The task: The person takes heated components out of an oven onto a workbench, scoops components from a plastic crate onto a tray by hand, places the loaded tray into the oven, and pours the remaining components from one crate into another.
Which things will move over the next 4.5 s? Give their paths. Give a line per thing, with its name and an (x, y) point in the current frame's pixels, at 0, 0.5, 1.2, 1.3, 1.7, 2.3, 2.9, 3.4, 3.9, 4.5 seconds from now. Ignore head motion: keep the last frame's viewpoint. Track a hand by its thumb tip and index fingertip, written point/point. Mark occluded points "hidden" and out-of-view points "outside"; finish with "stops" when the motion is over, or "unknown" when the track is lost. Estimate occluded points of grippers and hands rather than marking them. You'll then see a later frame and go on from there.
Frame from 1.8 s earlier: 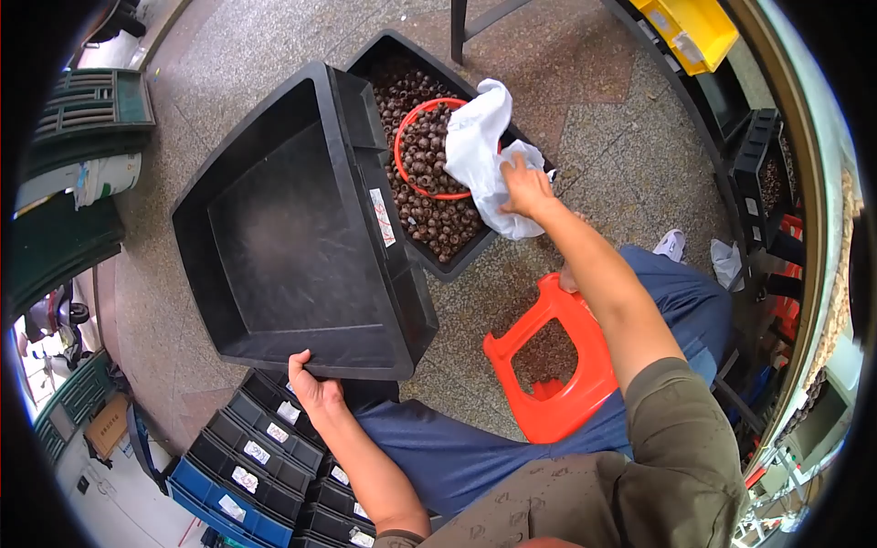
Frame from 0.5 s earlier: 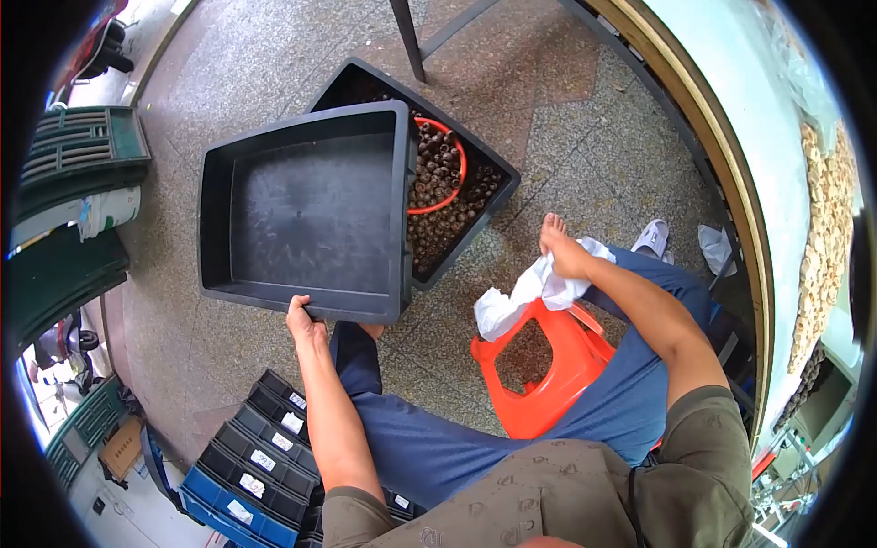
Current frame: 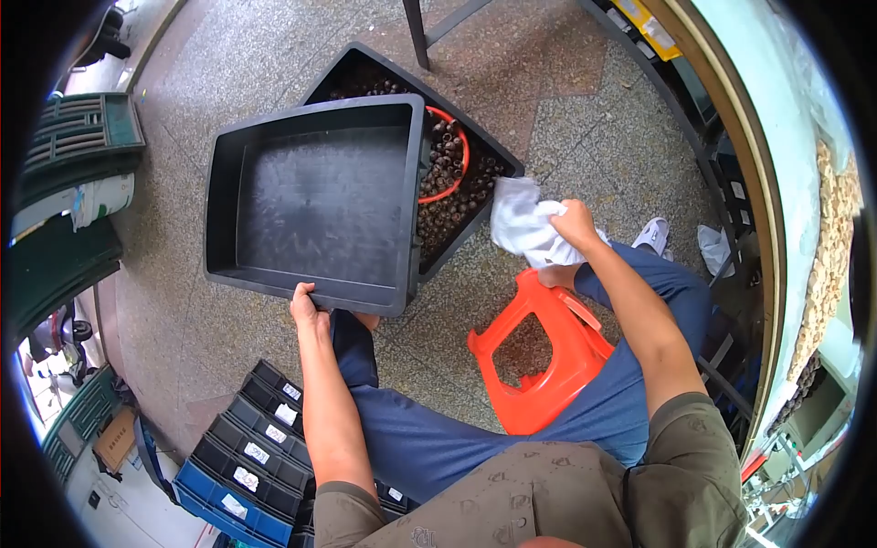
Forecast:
empty black plastic crate: (317, 203) (309, 220) (288, 221) (272, 217) (255, 208) (341, 176) (367, 171) stops
white cloth: (532, 226) (482, 253) (435, 242) (436, 245) (484, 253) (590, 307) (632, 467) (695, 541) (717, 545) (785, 427)
round red tray: (432, 156) (432, 156) (419, 150) (417, 154) (446, 192) (571, 225) (625, 463) outside (772, 523) (811, 414)
left hand: (311, 284)/(310, 278) (293, 296)/(293, 291) (273, 312)/(278, 300) (266, 314)/(270, 300) (264, 305)/(266, 295) (334, 251)/(331, 248) (393, 379)/(428, 339) outside/(722, 519) (805, 404)/(833, 395) (804, 399)/(835, 381)
right hand: (548, 215)/(556, 209) (456, 201)/(465, 207) (441, 189)/(439, 183) (447, 194)/(443, 185) (489, 222)/(485, 222) (605, 273)/(602, 276) (643, 436)/(642, 436) (714, 521)/(711, 520) (741, 533)/(743, 524) (806, 425)/(807, 419)

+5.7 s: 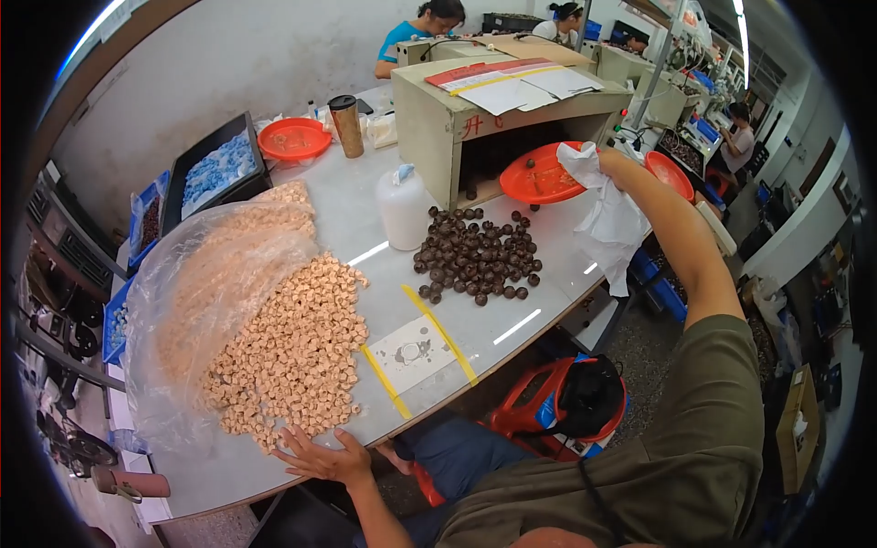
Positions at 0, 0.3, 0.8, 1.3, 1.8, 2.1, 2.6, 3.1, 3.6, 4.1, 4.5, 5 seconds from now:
empty black plastic crate: (304, 522) (304, 522) (304, 522) (304, 522) (304, 522) (304, 522) (304, 522) (304, 522) (304, 522) (304, 522) (303, 540) (306, 523)
white cloth: (606, 208) (574, 188) (661, 295) (617, 353) (614, 288) (636, 303) (461, 476) (426, 473) (430, 474) (384, 502) (373, 505) (366, 506)
round red tray: (548, 173) (532, 170) (604, 227) (581, 256) (571, 232) stops
left hand: (332, 430)/(293, 428) (334, 431)/(295, 429) (333, 437)/(296, 434) (380, 485)/(357, 471) (378, 489)/(355, 479) (471, 458)/(461, 435) (438, 451)/(443, 438) (421, 462)/(430, 438) (370, 520)/(380, 517) (354, 545)/outside outside (363, 547)/outside
right hand: (580, 159)/(586, 163) (566, 148)/(575, 153) (652, 234)/(650, 239) (633, 273)/(630, 273) (611, 239)/(611, 245) (649, 268)/(635, 264) (444, 451)/(436, 435) (428, 471)/(410, 460) (408, 439)/(427, 453) (380, 473)/(402, 484) (374, 480)/(395, 489) (360, 486)/(367, 494)

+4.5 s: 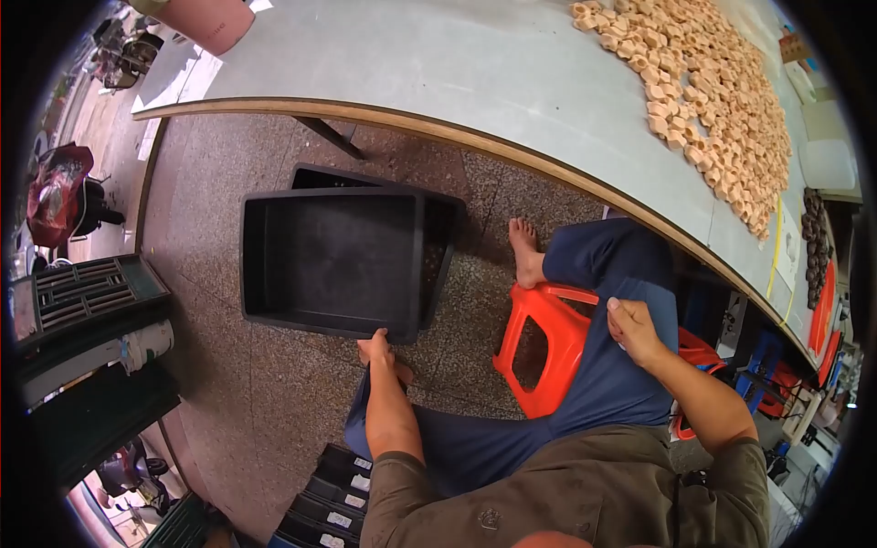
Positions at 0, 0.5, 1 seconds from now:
empty black plastic crate: (333, 262) (356, 244) (368, 254)
white cloth: (621, 340) (606, 332) (416, 256)
right hand: (613, 299)/(619, 331) (584, 286)/(575, 303) (530, 282)/(524, 260)

